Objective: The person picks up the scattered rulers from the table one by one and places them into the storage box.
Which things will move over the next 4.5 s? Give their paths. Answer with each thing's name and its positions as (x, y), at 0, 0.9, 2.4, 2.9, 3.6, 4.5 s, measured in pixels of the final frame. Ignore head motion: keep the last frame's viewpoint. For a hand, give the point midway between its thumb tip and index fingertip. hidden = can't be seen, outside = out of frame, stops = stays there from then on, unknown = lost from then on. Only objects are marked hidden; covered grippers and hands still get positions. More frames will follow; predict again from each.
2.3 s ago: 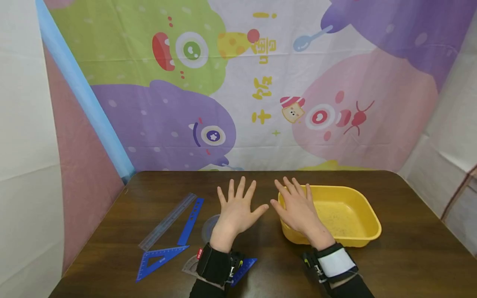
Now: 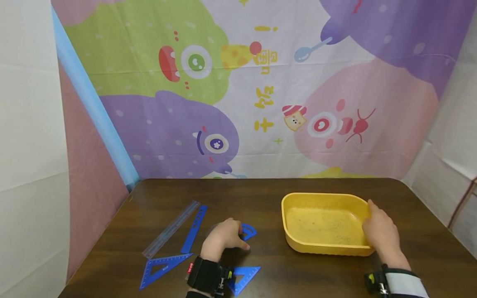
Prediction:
blue protractor: (246, 232) (255, 238) (254, 235) (254, 227) (259, 221) (267, 209)
left hand: (243, 237) (251, 244) (248, 235) (251, 225) (252, 217) (264, 208)

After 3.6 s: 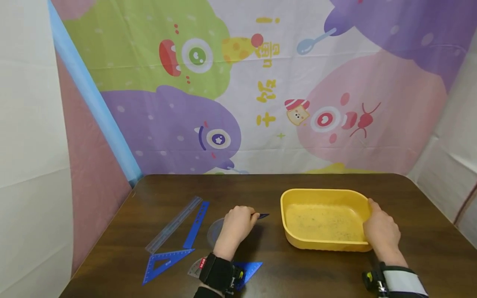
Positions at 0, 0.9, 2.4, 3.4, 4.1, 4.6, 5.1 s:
blue protractor: (261, 217) (269, 205) (293, 223) (300, 232) (307, 234) stops
left hand: (254, 212) (266, 204) (287, 219) (291, 225) (292, 225) (294, 226) (283, 216)

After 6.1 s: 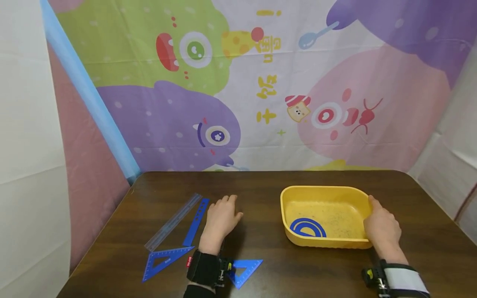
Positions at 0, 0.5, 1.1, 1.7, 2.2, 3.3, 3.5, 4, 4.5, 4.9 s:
clear protractor: (219, 231) (219, 231) (219, 231) (219, 231) (226, 227) (225, 225) (224, 224) (226, 218) (230, 213) (235, 211)
left hand: (238, 203) (230, 205) (226, 212) (227, 220) (227, 222) (225, 218) (225, 218) (227, 212) (231, 208) (236, 207)

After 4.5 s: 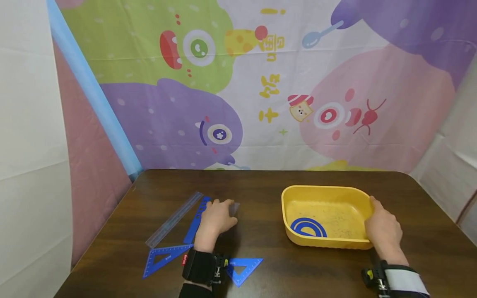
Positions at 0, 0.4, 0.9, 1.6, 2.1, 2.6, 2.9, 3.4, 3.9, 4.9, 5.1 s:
clear protractor: (232, 210) (237, 209) (241, 209) (248, 205) (256, 204) (270, 203) (274, 205) (281, 210) (288, 215) (296, 221) (296, 222)
left hand: (232, 206) (237, 205) (240, 206) (245, 204) (250, 208) (262, 208) (267, 207) (273, 210) (279, 215) (287, 222) (288, 223)

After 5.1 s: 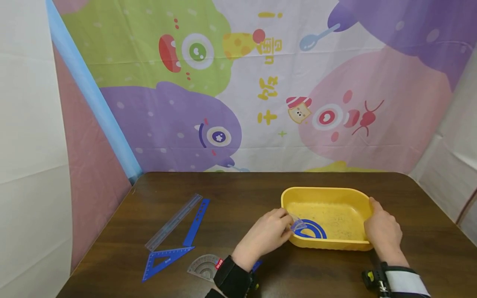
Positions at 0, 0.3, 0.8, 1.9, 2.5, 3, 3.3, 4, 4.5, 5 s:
clear protractor: (296, 223) (298, 227) (303, 228) (314, 226) stops
left hand: (288, 224) (290, 226) (291, 226) (279, 213) (264, 204) (255, 202) (251, 201) (244, 199) (236, 199) (230, 200)

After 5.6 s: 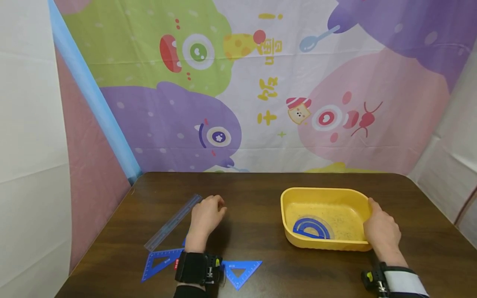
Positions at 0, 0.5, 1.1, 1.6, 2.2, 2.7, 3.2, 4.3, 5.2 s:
blue straight ruler: (185, 242) (185, 242) (185, 242) (185, 242) (185, 242) (202, 209) (202, 209) (205, 212) (207, 211)
left hand: (223, 204) (217, 203) (210, 206) (205, 207) (203, 218) (200, 217) (197, 215) (200, 217) (203, 214)

